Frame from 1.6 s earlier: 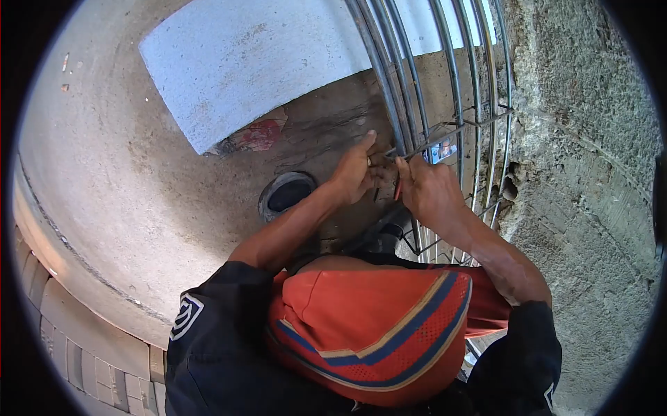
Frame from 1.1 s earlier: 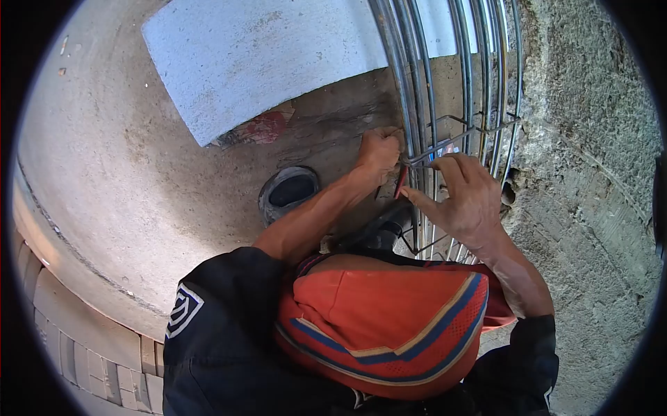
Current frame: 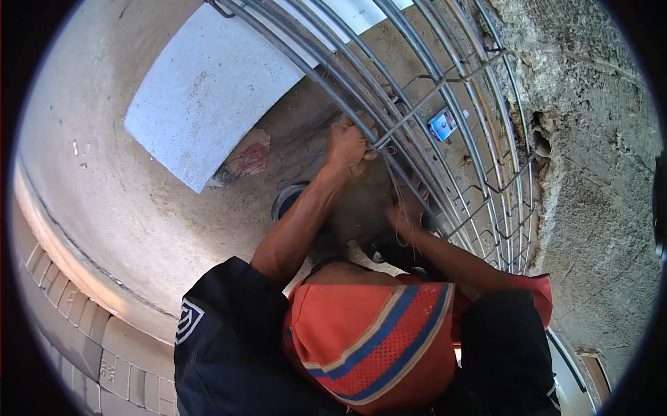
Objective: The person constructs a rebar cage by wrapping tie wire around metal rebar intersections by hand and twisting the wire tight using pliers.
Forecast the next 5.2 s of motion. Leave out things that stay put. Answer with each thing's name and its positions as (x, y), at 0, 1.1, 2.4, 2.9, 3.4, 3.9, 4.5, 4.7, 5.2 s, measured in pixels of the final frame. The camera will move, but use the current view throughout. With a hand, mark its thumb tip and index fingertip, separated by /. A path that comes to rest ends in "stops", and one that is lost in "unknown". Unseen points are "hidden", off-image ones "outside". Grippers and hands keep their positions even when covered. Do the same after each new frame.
pliers with one red handle: hidden (385, 191) (477, 157) (452, 200) (443, 190) (437, 192) (427, 184) (435, 187) (442, 205)
thin tie wire: (377, 153) (373, 154) (373, 149) (375, 143) (384, 141) (390, 137) (388, 132) (390, 133) (373, 148)
left hand: (372, 116)/(375, 116) (374, 118)/(377, 122) (375, 116)/(379, 123) (369, 121)/(374, 127) (371, 121)/(377, 121) (369, 119)/(374, 116) (367, 116)/(373, 114) (368, 114)/(370, 111) (349, 154)/(372, 163)
right hand: (385, 202)/(413, 173) (383, 217)/(385, 218) (497, 182)/(482, 138) (475, 232)/(460, 211) (452, 237)/(453, 207) (417, 222)/(438, 206) (410, 203)/(410, 191) (433, 198)/(411, 194) (426, 193)/(421, 231)

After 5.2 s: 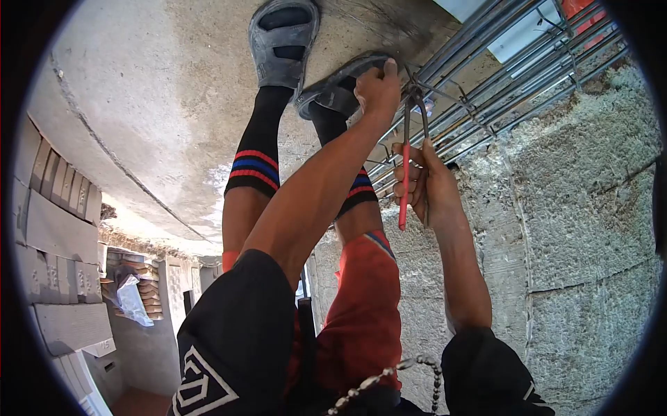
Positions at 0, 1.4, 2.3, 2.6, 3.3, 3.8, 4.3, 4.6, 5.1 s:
pliers with one red handle: (415, 151) (428, 137) (431, 143) (444, 134) (442, 129) (443, 145) (445, 150) (449, 153) (451, 138)
thin tie wire: (406, 77) (418, 78) (418, 79) (420, 81) (420, 81) (417, 85) (417, 78) stops
left hand: (395, 61)/(389, 78) (416, 52)/(406, 60) (414, 55)/(404, 61) (412, 58)/(402, 64) (413, 53)/(407, 59) (405, 45)/(402, 59) (425, 119)/(453, 127) (439, 105)/(453, 119) (444, 103)/(456, 119)
right hand: (431, 142)/(396, 151) (421, 166)/(444, 170) (415, 182)/(421, 169) (444, 174)/(465, 138) (455, 168)/(455, 145) (459, 156)/(432, 157) (466, 140)/(442, 177) (454, 173)/(468, 171) (456, 176)/(465, 173)

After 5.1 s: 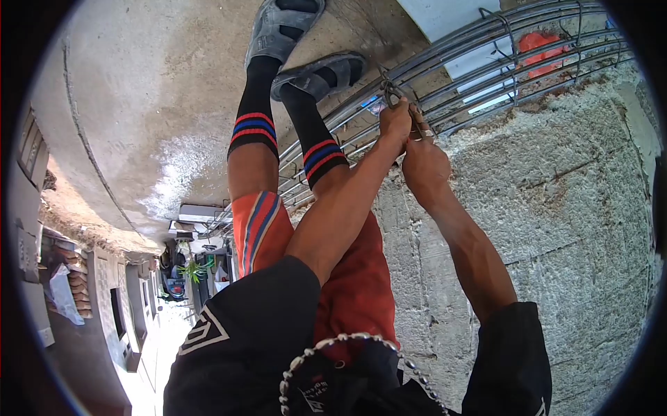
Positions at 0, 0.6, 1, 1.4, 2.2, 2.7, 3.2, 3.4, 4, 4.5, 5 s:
pliers with one red handle: (407, 123) (408, 124) (405, 128) (397, 135) (398, 133) (405, 177) (326, 134) (312, 99) (371, 44) outside outside
thin tie wire: (385, 77) (385, 77) (385, 77) (385, 77) (385, 77) (401, 126) (345, 82) (331, 47) outside (375, 62) (370, 127)
left hand: (406, 96)/(413, 109) (414, 103)/(419, 115) (408, 105)/(393, 129) (375, 115)/(381, 127) (414, 114)/(403, 121) (419, 147)/(421, 125) (401, 106)/(384, 119) (387, 71)/(370, 76) (415, 23)/(413, 30) (449, 102)/(448, 90) (440, 149)/(431, 140)
right hand: (409, 151)/(416, 151) (405, 163)/(433, 144) (408, 141)/(398, 152) (392, 161)/(394, 152) (408, 155)/(392, 159) (389, 215)/(374, 205) (335, 172)/(324, 154) (327, 143)/(309, 130) (387, 101)/(385, 75) (433, 125)/(427, 107) (406, 163)/(403, 159)

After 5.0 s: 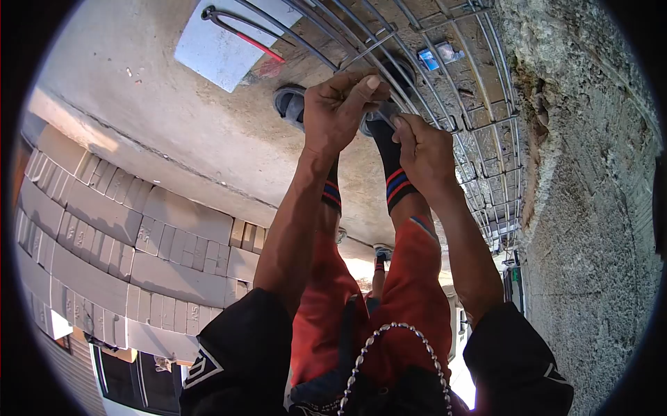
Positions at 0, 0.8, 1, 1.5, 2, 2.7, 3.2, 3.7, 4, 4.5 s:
thin tie wire: (384, 112) (389, 65) (384, 59) (381, 42) (386, 41) (396, 40) (406, 40) (400, 43) (397, 41) (390, 37)
left hand: (370, 77)/(378, 72) (382, 44)/(384, 40) (382, 43)/(385, 41) (383, 32)/(381, 19) (394, 20)/(390, 18) (392, 43)/(406, 27) (399, 46)/(404, 34) (401, 36)/(404, 30) (436, 3)/outside (388, 33)/(386, 44)
right hand: (395, 126)/(394, 122) (401, 81)/(398, 82) (393, 65)/(389, 64) (390, 53)/(383, 48) (391, 49)/(385, 45) (416, 39)/(403, 47) (411, 34)/(410, 38) (403, 49)/(403, 49) (394, 37)/(398, 46) (402, 37)/(396, 47)

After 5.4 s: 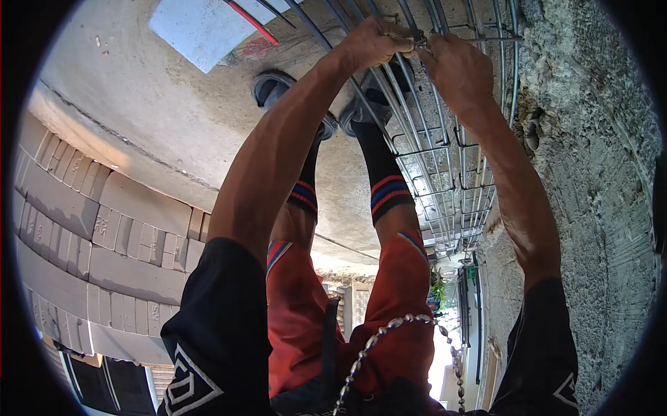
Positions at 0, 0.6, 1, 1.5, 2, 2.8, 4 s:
pliers with one red handle: (248, 10) (248, 10) (250, 17) (226, 45) (407, 174) (462, 126) (475, 85)
left hand: (415, 41)/(414, 46) (412, 43)/(413, 38) outside/(234, 9) (238, 16)/(213, 18) (435, 176)/(395, 151) (482, 118)/(461, 111) (476, 56)/(465, 72)
right hand: (427, 52)/(438, 48) (427, 45)/(421, 52) (434, 43)/(424, 51) (408, 120)/(402, 121) (401, 202)/(394, 185) (488, 157)/(488, 165) (507, 134)/(508, 82)

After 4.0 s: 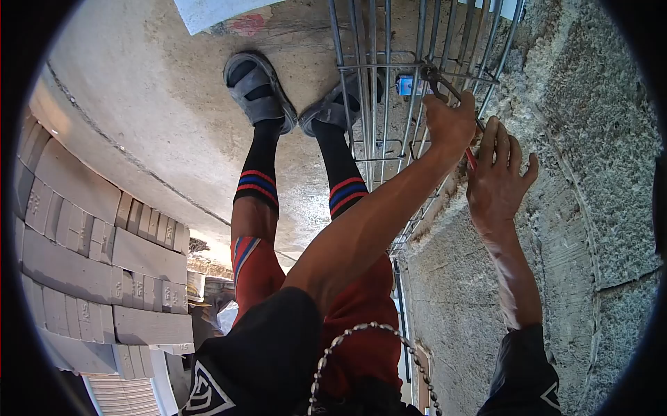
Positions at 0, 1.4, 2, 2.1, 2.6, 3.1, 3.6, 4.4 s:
pliers with one red handle: (459, 114) (454, 113) (413, 114) (406, 116) (436, 114) (449, 96) (440, 108) (443, 106)
left hand: (467, 92)/(449, 100) (413, 65)/(402, 73) (403, 67)/(396, 63) (403, 68)/(396, 63) (404, 68)/(401, 63) (409, 70)/(404, 68) (407, 68)/(396, 65) (407, 67)/(398, 65)
right hand: (480, 159)/(494, 121) (478, 110)/(467, 148) (410, 124)/(402, 142) (399, 128)/(391, 144) (433, 149)/(453, 129) (460, 118)/(483, 121) (463, 115)/(446, 141) (468, 114)/(461, 157)

